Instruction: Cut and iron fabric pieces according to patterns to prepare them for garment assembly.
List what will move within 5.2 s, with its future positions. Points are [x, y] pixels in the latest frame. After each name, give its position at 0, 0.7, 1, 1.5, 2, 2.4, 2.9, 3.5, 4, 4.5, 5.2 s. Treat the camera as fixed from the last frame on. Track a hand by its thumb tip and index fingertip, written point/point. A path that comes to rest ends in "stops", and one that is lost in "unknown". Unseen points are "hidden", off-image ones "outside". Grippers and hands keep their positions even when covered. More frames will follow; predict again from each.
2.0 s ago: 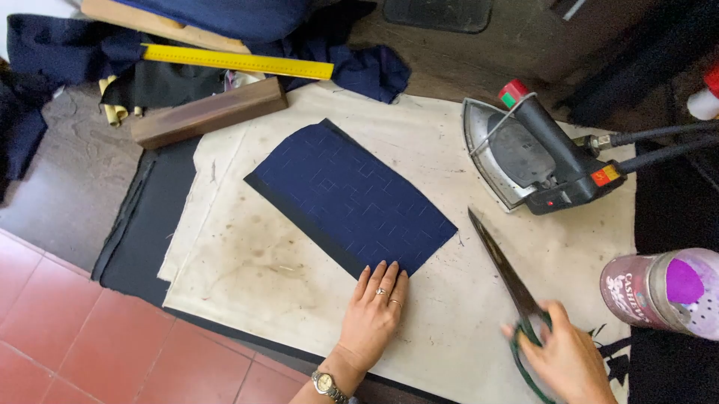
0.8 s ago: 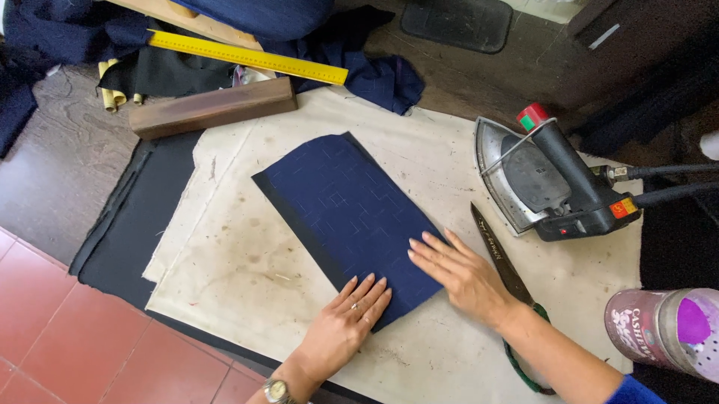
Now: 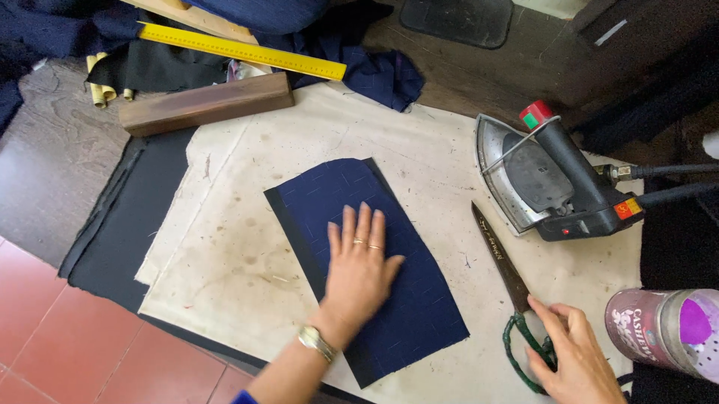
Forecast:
large green-handled scissors: [519, 297] [497, 289] [477, 298] [441, 265] [431, 253] [434, 251] [438, 249] [437, 249] [435, 249] [426, 230] [427, 221]
navy fabric panel with narrow black edge: [368, 267] [362, 255] [357, 251] stops
left hand: [403, 258]/[380, 214] [432, 281]/[421, 278] [423, 275]/[415, 278] stops
right hand: [530, 352]/[532, 299] [500, 329]/[504, 328] [501, 318]/[486, 345] [452, 282]/[458, 307] [446, 325]/[437, 278] [454, 323]/[438, 276] [442, 260]/[447, 288] [438, 258]/[441, 284] [431, 265]/[450, 284] [421, 241]/[418, 260] [419, 227]/[440, 250]

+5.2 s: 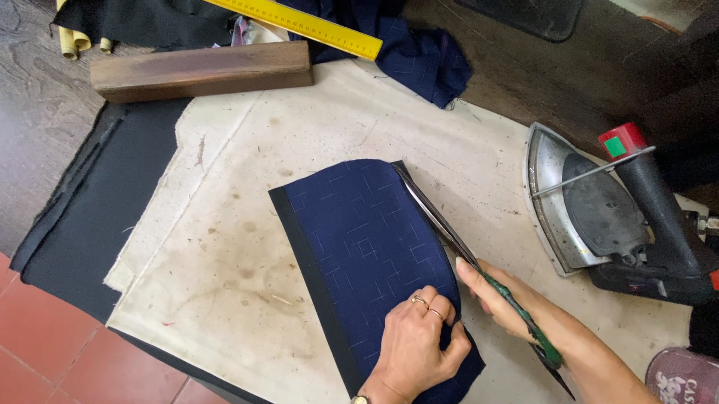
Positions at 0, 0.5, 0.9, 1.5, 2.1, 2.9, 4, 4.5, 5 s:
large green-handled scissors: [470, 258] [470, 244] [537, 304] [527, 301] [527, 301] [527, 301] [527, 301] [523, 301] [480, 315]
navy fabric panel with narrow black edge: [374, 275] [374, 274] [382, 285] [382, 285] [370, 291] [392, 295] [347, 269] [346, 267] [353, 254]
thin black fabric scrap: [409, 176] [409, 176] [419, 186] outside hidden hidden hidden hidden hidden
left hand: [458, 324]/[447, 325] [458, 325]/[448, 324] [436, 232]/[421, 228] outside [397, 198]/[389, 182] [343, 180]/[326, 173] [320, 137]/[347, 106] [366, 237]/[362, 180] [368, 207]/[350, 153]
right hand: [459, 264]/[481, 295] [458, 248]/[484, 272] [515, 324]/[540, 331] outside outside/[504, 402] [428, 377]/[422, 374] unknown

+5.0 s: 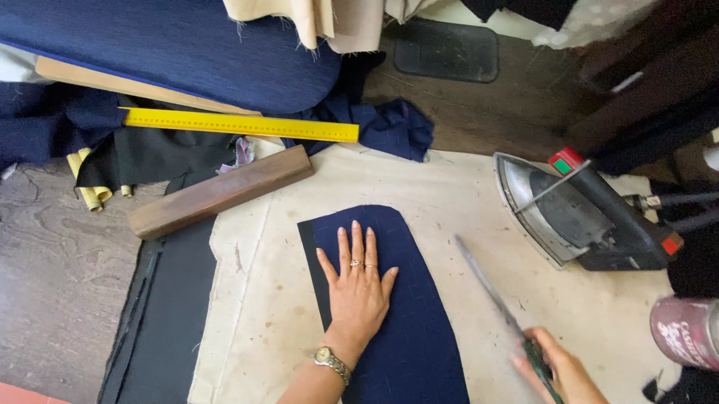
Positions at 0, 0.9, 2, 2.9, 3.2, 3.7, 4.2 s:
large green-handled scissors: [511, 323] [460, 293] [471, 260] [464, 229] [456, 223] [471, 233] [481, 240]
left hand: [397, 268]/[371, 229] [398, 262]/[367, 224] [399, 261]/[368, 222] [399, 261]/[368, 222] [399, 261]/[367, 222] [400, 261]/[368, 222] [372, 225]/[368, 209]
right hand: [516, 359]/[521, 348] [468, 303]/[470, 332] [473, 272]/[477, 286] [464, 241]/[475, 251] [456, 239]/[474, 239] [465, 252]/[491, 243] [486, 246]/[481, 231]

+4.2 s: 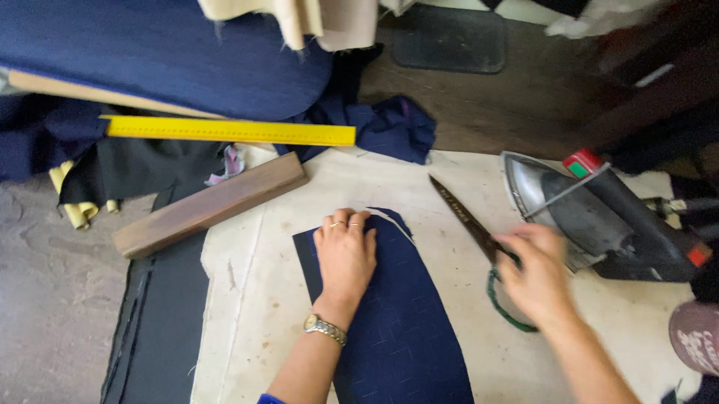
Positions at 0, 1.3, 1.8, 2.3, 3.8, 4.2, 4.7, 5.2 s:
large green-handled scissors: [489, 247] [496, 250] [496, 250] [496, 250] [496, 250] [493, 254] [392, 184] [377, 158]
navy fabric panel with narrow black edge: [384, 320] [381, 328] [402, 321] [302, 325] [37, 329] stops
half navy, half black fabric piece: hidden hidden hidden hidden [242, 270] [394, 309] [387, 304] [386, 306]
left hand: [372, 235]/[368, 218] [325, 231]/[312, 214] [363, 236]/[347, 219] [172, 281]/[170, 256] [220, 292]/[218, 289] [393, 323]/[391, 299] [364, 321]/[359, 305] [299, 222]/[298, 211]
right hand: [494, 255]/[488, 239] [558, 394]/[559, 389] [450, 396]/[467, 386] [357, 367]/[383, 391] [441, 315]/[438, 309] [512, 304]/[519, 263] [433, 211]/[413, 176] [434, 223]/[441, 207]

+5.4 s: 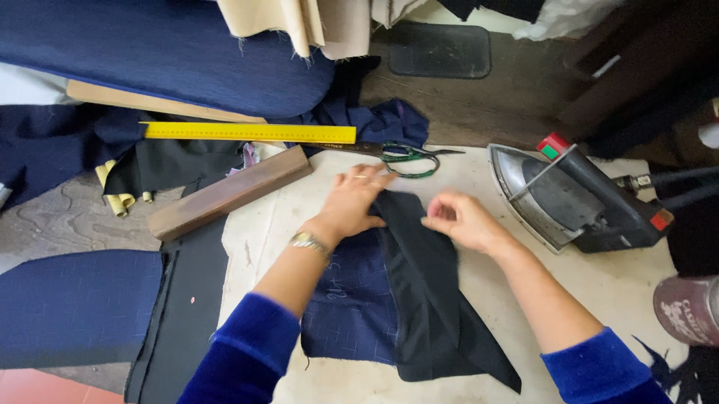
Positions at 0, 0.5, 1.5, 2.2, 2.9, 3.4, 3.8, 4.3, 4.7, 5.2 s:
half navy, half black fabric piece: [393, 286] [419, 186] [417, 250] [415, 288] [420, 295] stops
steam iron with red-tipped handle: [571, 202] [571, 202] [571, 202] [571, 202] [571, 202] [571, 202] [571, 203] [481, 263] [532, 302] [395, 272]
left hand: [379, 221]/[389, 178] [440, 96]/[433, 85] [341, 294]/[335, 299] [317, 342]/[299, 342] [364, 222]/[349, 192] [464, 281]/[456, 239] [482, 326]/[491, 311] [342, 253]/[321, 257] [334, 258]/[322, 259] [293, 242]/[290, 242]
right hand: [429, 221]/[431, 215] [489, 236]/[492, 227] [491, 323]/[497, 330] [509, 364]/[517, 364] [480, 214]/[475, 192] [568, 146]/[588, 145] [547, 162]/[563, 182] [461, 246]/[501, 260] [506, 290]/[539, 303] [345, 272]/[387, 274]

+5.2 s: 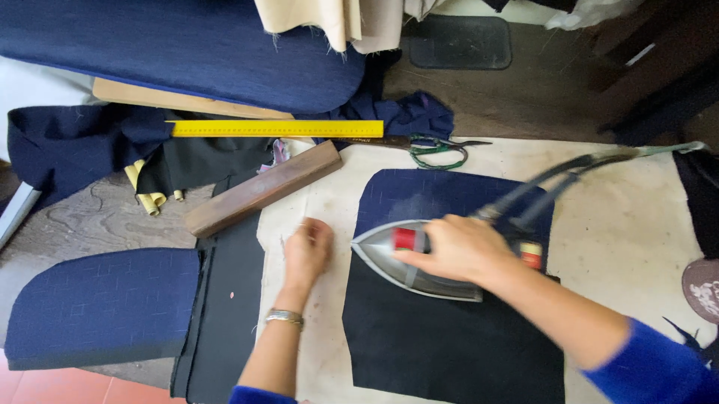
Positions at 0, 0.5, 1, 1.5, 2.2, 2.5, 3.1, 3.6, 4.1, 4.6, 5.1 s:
steam iron with red-tipped handle: [438, 258] [489, 268] [541, 269] [481, 224] [561, 236] [609, 207] [454, 207] [425, 290] [483, 368] [586, 376] [463, 380]
left hand: [326, 233]/[323, 233] [325, 227]/[323, 227] [402, 172]/[405, 159] [416, 114]/[410, 111] [551, 165]/[553, 163] [431, 157]/[426, 150] [342, 211]/[339, 189] [306, 245]/[310, 240] [334, 255]/[331, 244] [366, 304]/[368, 280] [339, 292]/[338, 271]
right hand: [397, 258]/[433, 259] [456, 267]/[492, 268] [501, 257]/[538, 262] [443, 212]/[479, 215] [509, 219]/[537, 229] [562, 181]/[593, 199] [402, 186]/[436, 183] [376, 289]/[417, 275] [442, 387]/[477, 364] [543, 349]/[576, 359] [416, 388]/[454, 375]

